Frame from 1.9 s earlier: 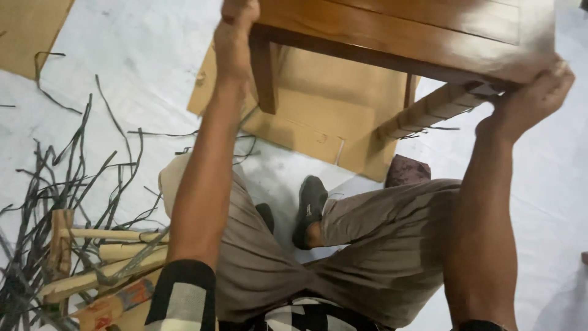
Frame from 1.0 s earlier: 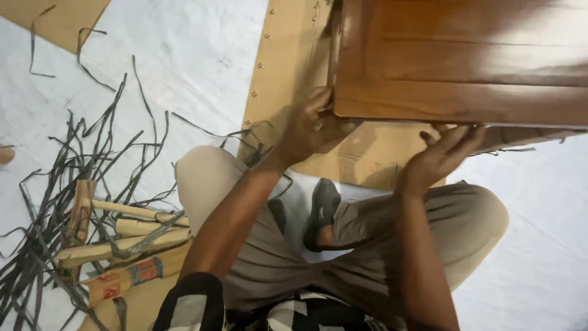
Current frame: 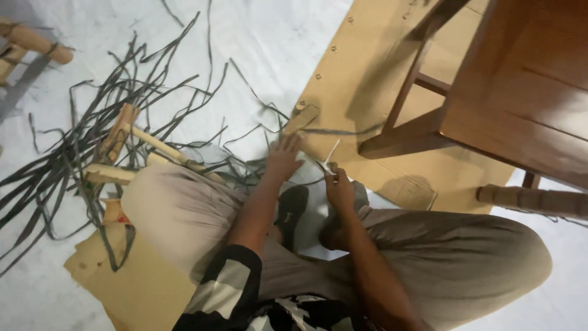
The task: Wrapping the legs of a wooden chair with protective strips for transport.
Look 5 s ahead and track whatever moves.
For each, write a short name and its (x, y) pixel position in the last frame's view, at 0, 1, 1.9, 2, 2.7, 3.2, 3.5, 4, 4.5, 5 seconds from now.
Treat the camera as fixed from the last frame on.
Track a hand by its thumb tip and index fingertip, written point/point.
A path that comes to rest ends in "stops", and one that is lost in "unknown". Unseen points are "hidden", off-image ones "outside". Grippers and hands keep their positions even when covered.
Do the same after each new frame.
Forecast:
folded plain cardboard strip: (115, 175) (106, 204) (119, 176) (126, 174) (228, 149) (263, 166) (276, 149) (366, 159) (413, 157) (417, 159)
left hand: (303, 162)/(300, 140) (212, 164)/(213, 162) (196, 152)/(182, 156) (197, 152)/(188, 150) (296, 159)/(296, 154) (261, 143)/(262, 145) (289, 140)/(289, 127) (348, 150)/(353, 148) (383, 142)/(385, 127) (402, 159)/(401, 125)
right hand: (328, 175)/(333, 172) (260, 202)/(257, 188) (260, 174)/(262, 169) (263, 170)/(263, 166) (284, 149)/(285, 147) (330, 156)/(329, 152) (318, 166)/(315, 148) (365, 174)/(373, 161) (389, 169)/(402, 168) (390, 173)/(400, 162)

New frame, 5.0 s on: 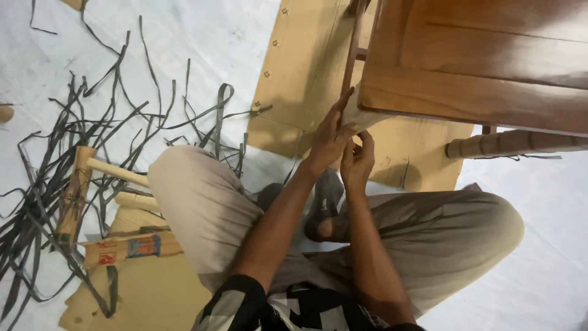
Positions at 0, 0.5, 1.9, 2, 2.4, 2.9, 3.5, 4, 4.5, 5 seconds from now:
folded plain cardboard strip: (360, 118) (351, 118) (347, 115) (347, 115) (347, 115) (362, 117) (360, 121) (358, 122) (360, 116) (361, 114)
short black tie strap: hidden hidden (277, 121) (279, 120) (333, 142) (402, 119) (384, 142) (380, 133) (360, 115) (363, 121)
left hand: (356, 124)/(348, 92) (343, 141)/(323, 110) (284, 121)/(279, 118) (285, 120)/(280, 117) (299, 118)/(293, 109) (352, 119)/(350, 91) (353, 118)/(353, 89) (346, 97)/(351, 91) (356, 122)/(351, 119) (362, 126)/(358, 122)
right hand: (352, 141)/(358, 128) (337, 149)/(358, 137) (303, 138)/(293, 140) (305, 141)/(300, 146) (354, 151)/(354, 156) (406, 133)/(402, 124) (361, 127)/(380, 136) (357, 124)/(376, 135) (365, 120)/(385, 124) (379, 131)/(379, 138)

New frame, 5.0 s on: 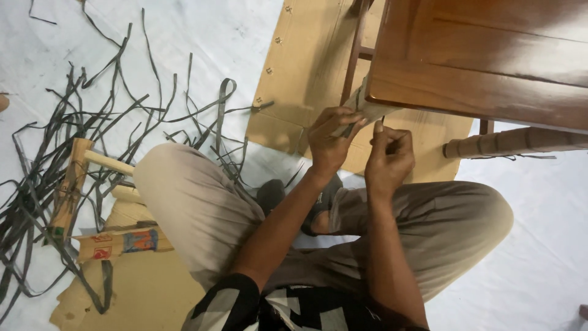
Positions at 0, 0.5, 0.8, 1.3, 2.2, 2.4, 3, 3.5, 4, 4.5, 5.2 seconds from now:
short black tie strap: (366, 115) (366, 121) (365, 130) (359, 123) stops
left hand: (365, 120)/(361, 116) (361, 123)/(366, 118) (360, 121)/(367, 119) (354, 121)/(363, 110) (352, 123)/(355, 122) (351, 123)/(355, 122) (352, 123)/(356, 123) (351, 123)/(356, 120) (359, 138)/(353, 124) (344, 118)/(344, 115) (354, 101)/(348, 109)
right hand: (382, 125)/(381, 133) (371, 134)/(368, 131) (366, 142)/(364, 136) (358, 132)/(354, 136) (368, 125)/(367, 123) (367, 128)/(364, 126) (366, 128)/(366, 127) (363, 132)/(359, 129) (365, 131)/(358, 136) (373, 130)/(369, 128) (362, 136)/(356, 143)

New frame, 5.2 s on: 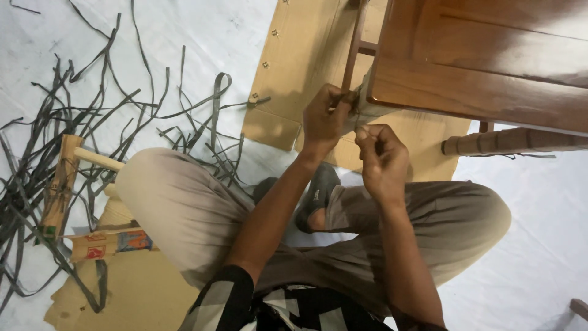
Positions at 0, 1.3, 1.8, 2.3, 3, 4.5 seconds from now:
left hand: (353, 94)/(346, 102) (357, 122)/(355, 124) (352, 117)/(352, 111) (351, 117)/(349, 111) (358, 123)/(358, 122) (347, 120)/(349, 115)
right hand: (361, 131)/(355, 138) (355, 121)/(354, 114) (358, 120)/(356, 114) (363, 121)/(370, 121) (355, 123)/(354, 116) (360, 121)/(359, 112)

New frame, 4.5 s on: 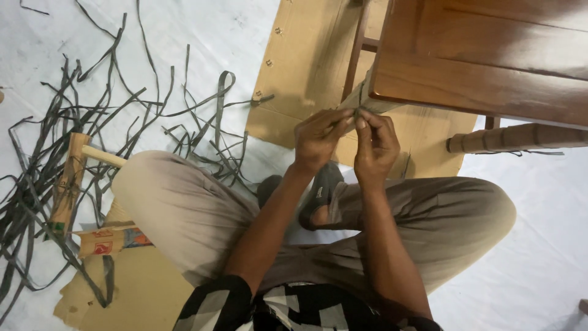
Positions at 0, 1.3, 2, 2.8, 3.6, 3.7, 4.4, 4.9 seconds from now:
left hand: (349, 119)/(351, 114) (352, 114)/(351, 108) (353, 114)/(353, 109) (354, 130)/(358, 121) (352, 113)/(355, 112) (353, 113)/(357, 111) (349, 106)/(352, 102) (351, 106)/(355, 105)
right hand: (362, 120)/(361, 111) (360, 119)/(358, 110) (362, 117)/(364, 113) (362, 121)/(359, 114) (364, 118)/(358, 117) (364, 119)/(359, 116) (362, 122)/(367, 116) (356, 131)/(355, 132)

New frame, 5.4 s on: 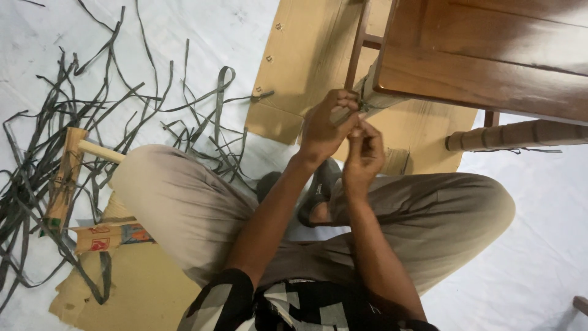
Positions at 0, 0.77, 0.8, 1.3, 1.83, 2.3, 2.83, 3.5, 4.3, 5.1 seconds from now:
wooden chair: (478, 57) (498, 60) (499, 61) (526, 61) (512, 49) (512, 43) (481, 46) (461, 41) (404, 6) (404, 6)
large flat cardboard sheet: (336, 75) (336, 75) (336, 75) (390, 81) (407, 73) (406, 68) (362, 67) (344, 62) (342, 47) (342, 47)
short black tie strap: (362, 105) (543, 91) stops
long looped black strap: (220, 94) (220, 94) (220, 94) (220, 94) (220, 94) (220, 94) (220, 94) (220, 94) (214, 93) (205, 86)
left hand: (363, 115)/(354, 100) (402, 20)/(418, 4) (404, 17)/outside (444, 9)/(447, 10) outside/(474, 2) outside/(480, 5) (441, 31)/(450, 22) (423, 10)/(416, 13) (263, 133)/(266, 134) (235, 135)/(226, 139)
right hand: (354, 130)/(357, 122) (494, 102)/(562, 120) (494, 102)/(564, 120) (541, 89)/outside (579, 67)/outside outside (580, 53)/outside (545, 50)/(585, 22) (293, 137)/(299, 143) (278, 117)/(276, 122)

